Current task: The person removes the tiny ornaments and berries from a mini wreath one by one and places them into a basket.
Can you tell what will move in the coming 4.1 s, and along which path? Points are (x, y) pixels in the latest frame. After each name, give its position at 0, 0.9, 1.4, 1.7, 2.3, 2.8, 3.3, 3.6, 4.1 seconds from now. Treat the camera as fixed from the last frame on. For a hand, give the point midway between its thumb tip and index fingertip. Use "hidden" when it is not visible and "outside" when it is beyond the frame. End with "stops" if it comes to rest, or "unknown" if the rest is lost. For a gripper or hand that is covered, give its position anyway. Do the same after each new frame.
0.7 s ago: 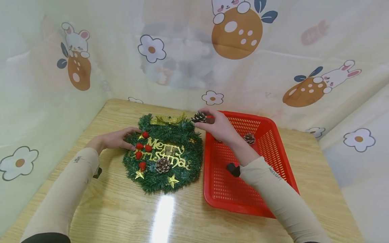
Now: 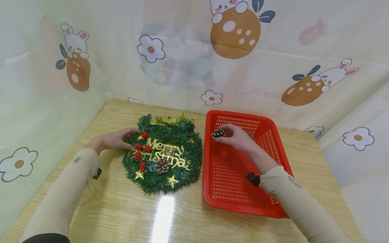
brown pine cone: (218, 134) (218, 146) (220, 150) stops
right hand: (223, 134) (222, 146) (222, 139) (221, 130) (202, 117) (178, 122) (165, 130) (160, 134) (160, 147)

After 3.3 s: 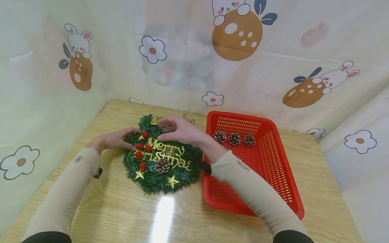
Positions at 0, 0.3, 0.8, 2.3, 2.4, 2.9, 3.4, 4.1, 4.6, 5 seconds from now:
white-tipped pine cone: (162, 166) (162, 166) (162, 166) (162, 166) (163, 166) (164, 154) (168, 143) (175, 135) (185, 137) (198, 135)
right hand: (165, 130) (161, 134) (161, 147) (166, 163) (166, 163) (168, 151) (172, 140) (180, 131) (189, 133) (202, 131)

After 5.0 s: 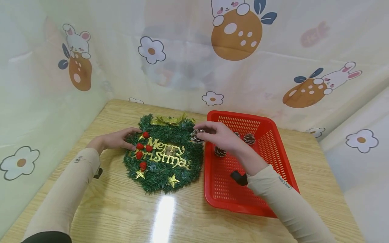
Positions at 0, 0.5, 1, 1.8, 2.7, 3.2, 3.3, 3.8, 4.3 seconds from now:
white-tipped pine cone: (198, 136) (213, 133) (220, 134) (233, 144) (233, 152) stops
right hand: (201, 132) (217, 129) (223, 133) (237, 144) (236, 148) (236, 134) (235, 130) (212, 120) (180, 117)

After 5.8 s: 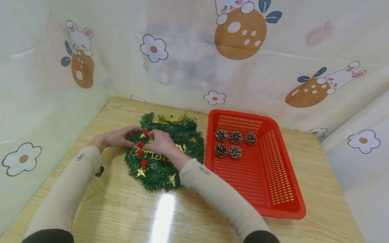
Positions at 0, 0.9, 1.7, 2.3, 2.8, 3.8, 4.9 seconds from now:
red berry ornament: hidden (150, 145) (152, 139) (155, 123) (177, 108) (209, 113) hidden
right hand: (154, 140) (157, 145) (157, 140) (160, 124) (181, 109) (213, 114) (222, 130)

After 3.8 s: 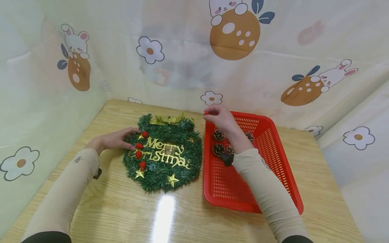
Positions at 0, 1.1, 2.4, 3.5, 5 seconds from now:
right hand: (210, 114) (219, 129) (213, 117) (188, 105) (150, 152)

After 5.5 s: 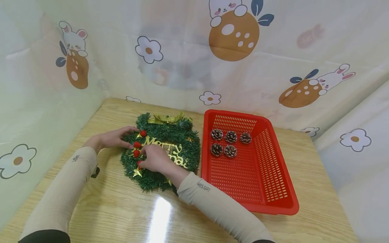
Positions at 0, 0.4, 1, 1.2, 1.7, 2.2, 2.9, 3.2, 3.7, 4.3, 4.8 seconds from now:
red berry ornament: (140, 163) (139, 164) (140, 163) (140, 163) (141, 155) (143, 145) (160, 129) (168, 125) (178, 119) (194, 114) (218, 117)
right hand: (148, 158) (149, 160) (149, 164) (149, 164) (148, 154) (149, 145) (166, 130) (173, 126) (183, 120) (199, 115) (224, 118)

